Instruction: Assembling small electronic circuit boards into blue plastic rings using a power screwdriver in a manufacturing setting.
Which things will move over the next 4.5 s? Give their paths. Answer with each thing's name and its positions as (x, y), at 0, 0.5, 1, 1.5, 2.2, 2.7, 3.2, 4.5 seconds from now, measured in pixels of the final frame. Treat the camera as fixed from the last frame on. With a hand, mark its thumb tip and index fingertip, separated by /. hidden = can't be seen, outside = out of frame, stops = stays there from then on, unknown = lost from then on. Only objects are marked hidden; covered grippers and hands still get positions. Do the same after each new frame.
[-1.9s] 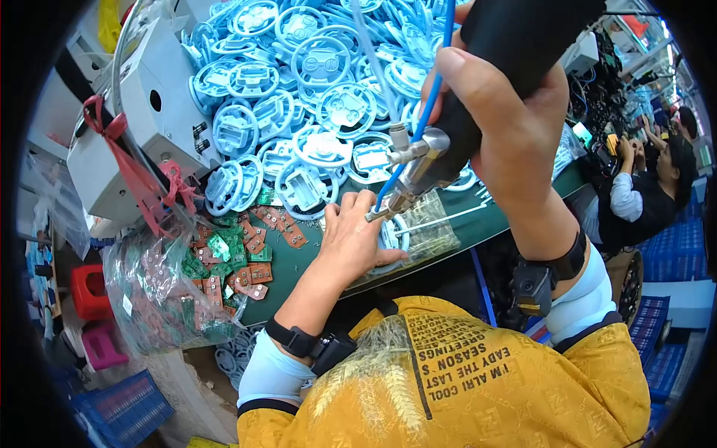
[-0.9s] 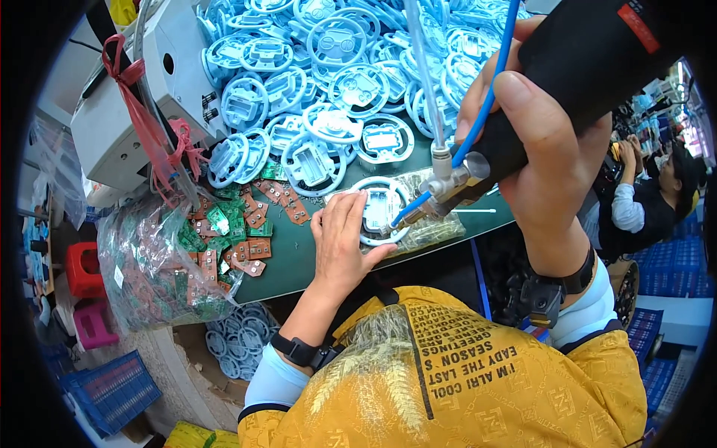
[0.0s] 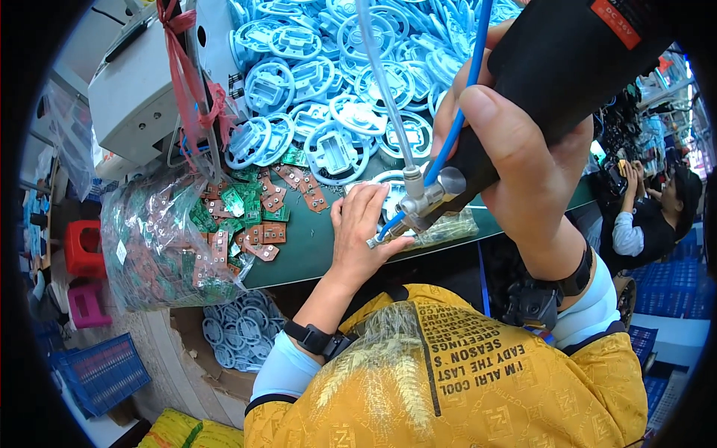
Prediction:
black power screwdriver: (532, 95) (542, 92) (606, 85) (567, 77) (589, 61) (588, 57) (571, 32) (571, 32)
blue ring assembly with antenna: (392, 202) (388, 198) (394, 197) (384, 203) (398, 206) (374, 208) (393, 210) (413, 192)
left hand: (406, 243)/(386, 188) (407, 248)/(385, 192) (426, 227)/(428, 192) (423, 233)/(429, 207) (403, 231)/(403, 187) (370, 234)/(358, 196) (384, 241)/(387, 209) (403, 195)/(390, 196)
right hand: (479, 101)/(483, 15) (434, 126)/(446, 56) (586, 62)/(584, 32) (532, 61)/(536, 36) (548, 33)/(555, 22) (546, 90)/(577, 68) (395, 231)/(417, 223) (416, 243)/(437, 228)

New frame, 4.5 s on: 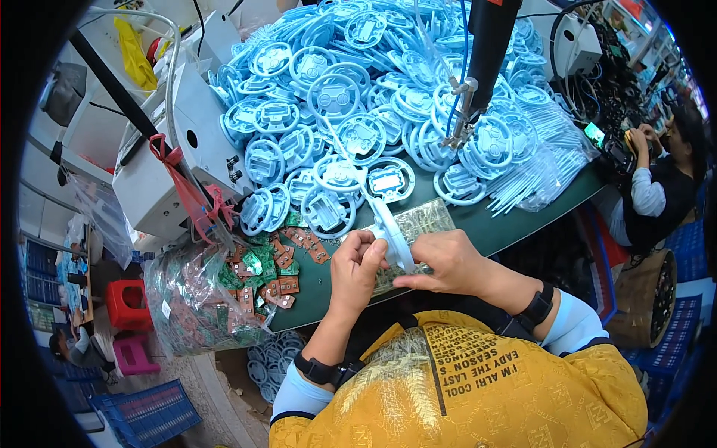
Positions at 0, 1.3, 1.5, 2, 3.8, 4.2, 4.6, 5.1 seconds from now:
blue ring assembly with antenna: (392, 235) (263, 385) hidden hidden hidden hidden hidden hidden
blue plastic ring base: (388, 181) (402, 200) (399, 205) (393, 237) (411, 231) (391, 245) stops
small brown circuit board: hidden hidden hidden hidden (368, 264) (391, 248) stops
left hand: (381, 241)/(377, 241) (263, 376)/(254, 367) (270, 300)/(262, 297) (261, 267)/(252, 254) (368, 270)/(363, 264) (390, 253)/(389, 244) stops
right hand: (400, 281)/(420, 263) (429, 198)/(428, 192) (427, 208)/(427, 203) (430, 253)/(422, 243) (447, 247)/(436, 236) (428, 260)/(417, 248) stops

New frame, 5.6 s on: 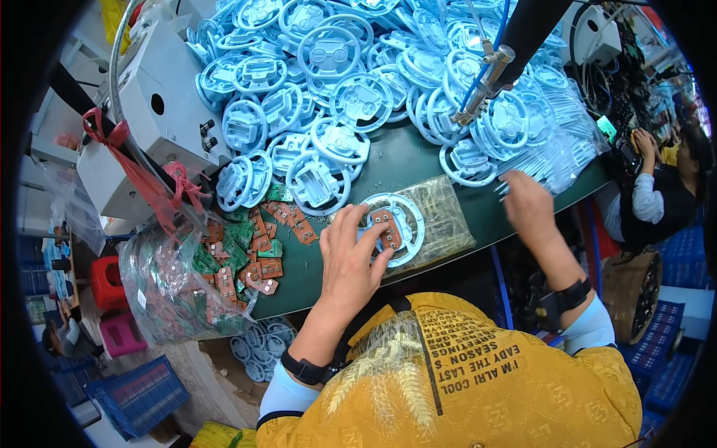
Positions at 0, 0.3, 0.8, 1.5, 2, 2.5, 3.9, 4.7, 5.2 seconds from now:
black power screwdriver: (527, 34) (527, 34) (527, 34) (527, 34) (527, 34) (527, 34) (598, 38) (494, 66) (487, 67)
left hand: (385, 253)/(384, 226) (385, 253)/(383, 226) (398, 265)/(382, 226) (399, 268)/(379, 231) (401, 268)/(384, 230) (401, 270)/(385, 230) (391, 237)/(382, 232) unknown
right hand: (510, 195)/(502, 177) (527, 179)/(528, 177) (523, 179)/(521, 175) (451, 223)/(451, 215) (447, 223)/(449, 217) (441, 227)/(444, 220) (568, 15)/outside (452, 87)/(433, 2) unknown

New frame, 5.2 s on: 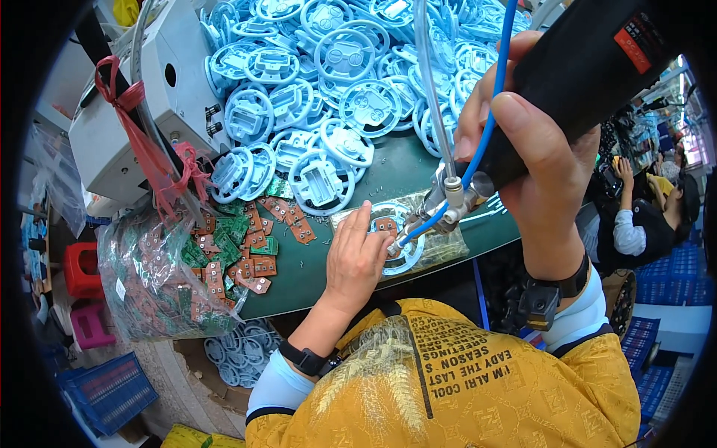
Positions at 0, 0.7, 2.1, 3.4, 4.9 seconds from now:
black power screwdriver: (550, 99) (546, 98) (494, 70) (548, 132) (554, 46)
blue plastic ring base: (391, 239) (391, 238) (392, 238) (389, 221) (398, 222)
small brown circuit board: (387, 234) (387, 235) (387, 240) (388, 220) (406, 229)
left hand: (388, 241)/(381, 235) (386, 242)/(381, 235) (388, 278)/(389, 247) (389, 260)/(388, 228) (374, 235)/(372, 208)

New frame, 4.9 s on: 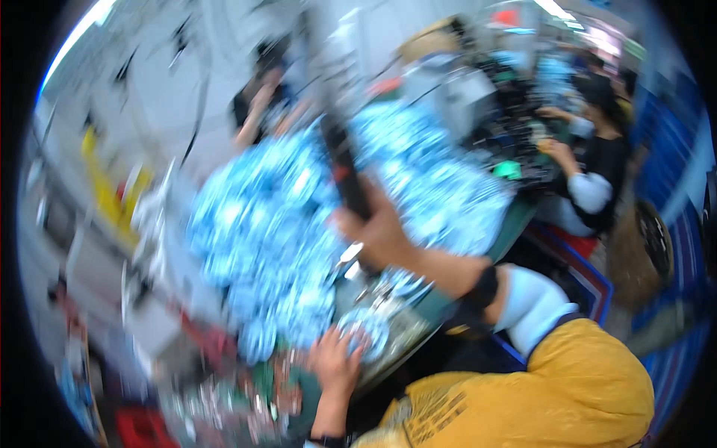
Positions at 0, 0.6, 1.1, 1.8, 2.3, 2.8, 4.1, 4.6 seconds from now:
blue plastic ring cover: hidden hidden (351, 341) (360, 341) (367, 338) (356, 339) (367, 323) (370, 323)
left hand: (360, 349)/(347, 332) (280, 304)/(273, 302) (330, 342)/(330, 335) (346, 342)/(342, 331) (353, 346)/(348, 332) (344, 349)/(346, 339) (355, 340)/(356, 332) (359, 343)/(360, 334)
right hand: (330, 218)/(334, 191) (360, 308)/(356, 283) (354, 347)/(344, 327) (368, 365)/(356, 315) (384, 361)/(360, 311) (368, 370)/(342, 323) (362, 351)/(361, 293) (369, 352)/(367, 295)

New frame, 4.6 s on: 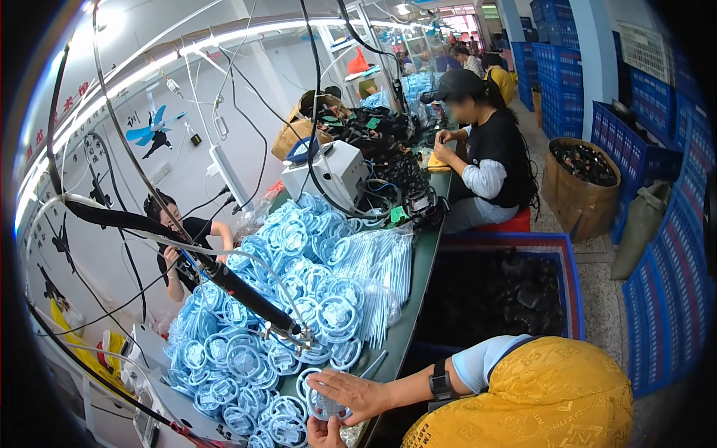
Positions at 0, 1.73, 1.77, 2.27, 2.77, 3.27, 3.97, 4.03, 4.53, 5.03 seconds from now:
blue plastic ring cover: (328, 400) (326, 397) (326, 396) (327, 400) (324, 400) (325, 403) (335, 387) (335, 387) (324, 394) (324, 398)
left hand: (332, 418)/(330, 410) (327, 421)/(328, 414) (330, 421)/(330, 415) (329, 421)/(334, 417) (330, 419)/(333, 417) (330, 422)/(335, 422) (323, 430)/(317, 422) (317, 434)/(312, 426) (334, 416)/(330, 415) (335, 416)/(336, 417)

